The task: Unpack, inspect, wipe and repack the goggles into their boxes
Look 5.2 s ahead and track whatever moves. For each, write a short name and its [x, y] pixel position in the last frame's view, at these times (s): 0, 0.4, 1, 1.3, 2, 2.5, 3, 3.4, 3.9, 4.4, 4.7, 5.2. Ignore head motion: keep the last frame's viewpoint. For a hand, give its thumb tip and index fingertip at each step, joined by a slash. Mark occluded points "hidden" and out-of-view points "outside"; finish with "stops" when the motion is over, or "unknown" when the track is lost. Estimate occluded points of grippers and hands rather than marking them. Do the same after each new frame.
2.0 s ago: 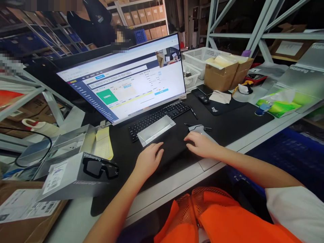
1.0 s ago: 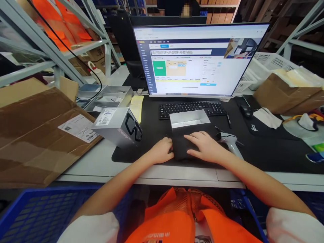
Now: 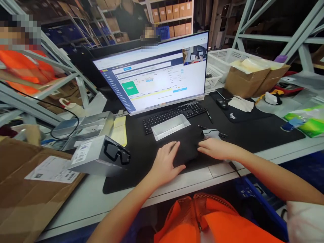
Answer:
black glasses case: [186, 148] [180, 151] [184, 155] [180, 154] [172, 160] [171, 162] [169, 159] [174, 158] [180, 160] [178, 120] [177, 122] [169, 121]
grey drawstring pouch: hidden hidden hidden [185, 149] [171, 160] [169, 165] [189, 141] [215, 103] [218, 107] [218, 107] [218, 108] [205, 113]
left hand: [186, 166]/[182, 143] [190, 156]/[188, 146] [183, 149]/[187, 151] [159, 151]/[168, 153] [163, 160]/[167, 157] [169, 175]/[165, 155] [171, 175]/[163, 155] [170, 168]/[165, 160] [173, 172]/[168, 176] [174, 130]/[170, 131] [173, 130]/[169, 132] [193, 132]/[194, 121]
right hand: [198, 149]/[206, 154] [182, 148]/[189, 154] [187, 155]/[192, 154] [192, 151]/[201, 154] [174, 164]/[175, 164] [176, 174]/[172, 160] [199, 138]/[197, 135] [227, 100]/[225, 101] [227, 103]/[228, 106] [227, 102]/[227, 107] [227, 102]/[226, 108] [215, 104]/[210, 105]

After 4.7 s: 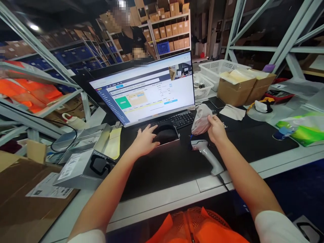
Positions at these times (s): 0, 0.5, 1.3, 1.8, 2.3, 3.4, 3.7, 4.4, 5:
black glasses case: [164, 134] [156, 134] stops
grey drawstring pouch: [201, 119] [186, 125] [140, 157] [149, 165] [151, 176] [171, 148] [177, 150] [175, 137] [159, 128]
white protective sleeve: hidden hidden hidden hidden hidden hidden hidden [195, 131] [201, 121]
left hand: [160, 143]/[156, 144] [174, 145]/[175, 134] [137, 148]/[144, 152] [150, 156]/[151, 153] [153, 162]/[148, 164] [172, 154]/[174, 154] [175, 154]/[176, 154] [172, 149]/[167, 135] [147, 126]/[149, 124]
right hand: [209, 114]/[210, 119] [196, 116]/[192, 118] [150, 164]/[145, 158] [160, 153]/[157, 155] [160, 155]/[168, 156] [175, 143]/[175, 150] [182, 154]/[177, 149] [190, 132]/[192, 134] [219, 113]/[217, 120]

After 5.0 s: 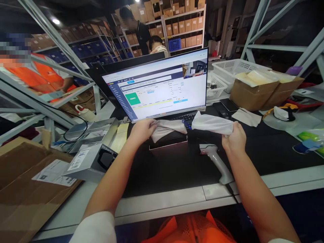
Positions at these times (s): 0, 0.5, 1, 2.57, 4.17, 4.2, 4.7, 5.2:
grey drawstring pouch: [168, 128] [181, 125] stops
white protective sleeve: [213, 124] [209, 129] [187, 142] [181, 144] hidden hidden hidden [183, 145]
blue mirrored goggles: [213, 124] [209, 129] [188, 143] [191, 144] hidden hidden hidden [187, 148]
left hand: [156, 125]/[158, 122] [179, 133]/[173, 139] [176, 151]/[174, 145] [156, 142]/[165, 138] unknown
right hand: [235, 118]/[232, 125] [230, 118]/[228, 126] [206, 134]/[205, 133] [213, 138]/[208, 139] unknown

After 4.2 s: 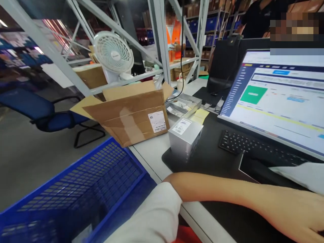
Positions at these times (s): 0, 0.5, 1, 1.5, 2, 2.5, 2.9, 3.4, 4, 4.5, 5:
white protective sleeve: hidden hidden outside outside [323, 194] [311, 171] [296, 169] [304, 163] stops
blue mirrored goggles: hidden hidden outside outside outside outside outside outside outside [314, 161] [316, 154]

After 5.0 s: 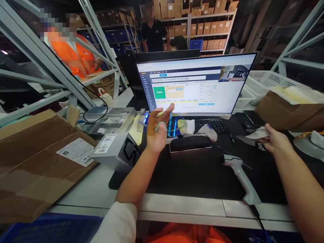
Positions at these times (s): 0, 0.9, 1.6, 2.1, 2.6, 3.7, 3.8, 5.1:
blue mirrored goggles: [162, 126] [160, 134] [177, 140] [164, 145] [164, 136] [150, 123] [137, 120] hidden
light grey cleaning cloth: [255, 135] [228, 136] [203, 136] [188, 128] [186, 130] [185, 121] [174, 111] hidden
left hand: [162, 126]/[164, 112] [165, 136]/[164, 118] [187, 148]/[183, 131] [182, 139]/[174, 126] [177, 133]/[170, 122] [168, 125]/[162, 113] [157, 116]/[150, 106] unknown
right hand: [258, 128]/[260, 130] [215, 109]/[226, 121] [208, 124]/[207, 122] [182, 137]/[177, 121] [183, 134]/[174, 120] [195, 124]/[191, 128] [162, 157]/[165, 165] [176, 141]/[177, 144]

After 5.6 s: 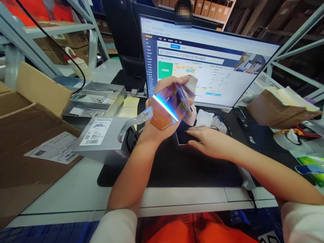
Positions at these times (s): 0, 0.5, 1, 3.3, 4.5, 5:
blue mirrored goggles: [167, 108] [178, 114] [203, 126] [201, 125] [197, 114] [201, 131]
light grey cleaning cloth: [191, 98] [214, 121] [237, 112] [223, 106] [202, 133] [222, 116]
left hand: [203, 107]/[188, 84] [209, 122]/[200, 97] [222, 128]/[216, 106] unknown
right hand: [188, 141]/[185, 135] [224, 109]/[204, 105] [235, 121]/[223, 108] [208, 134]/[207, 112] [202, 148]/[191, 134] [219, 132]/[201, 130]

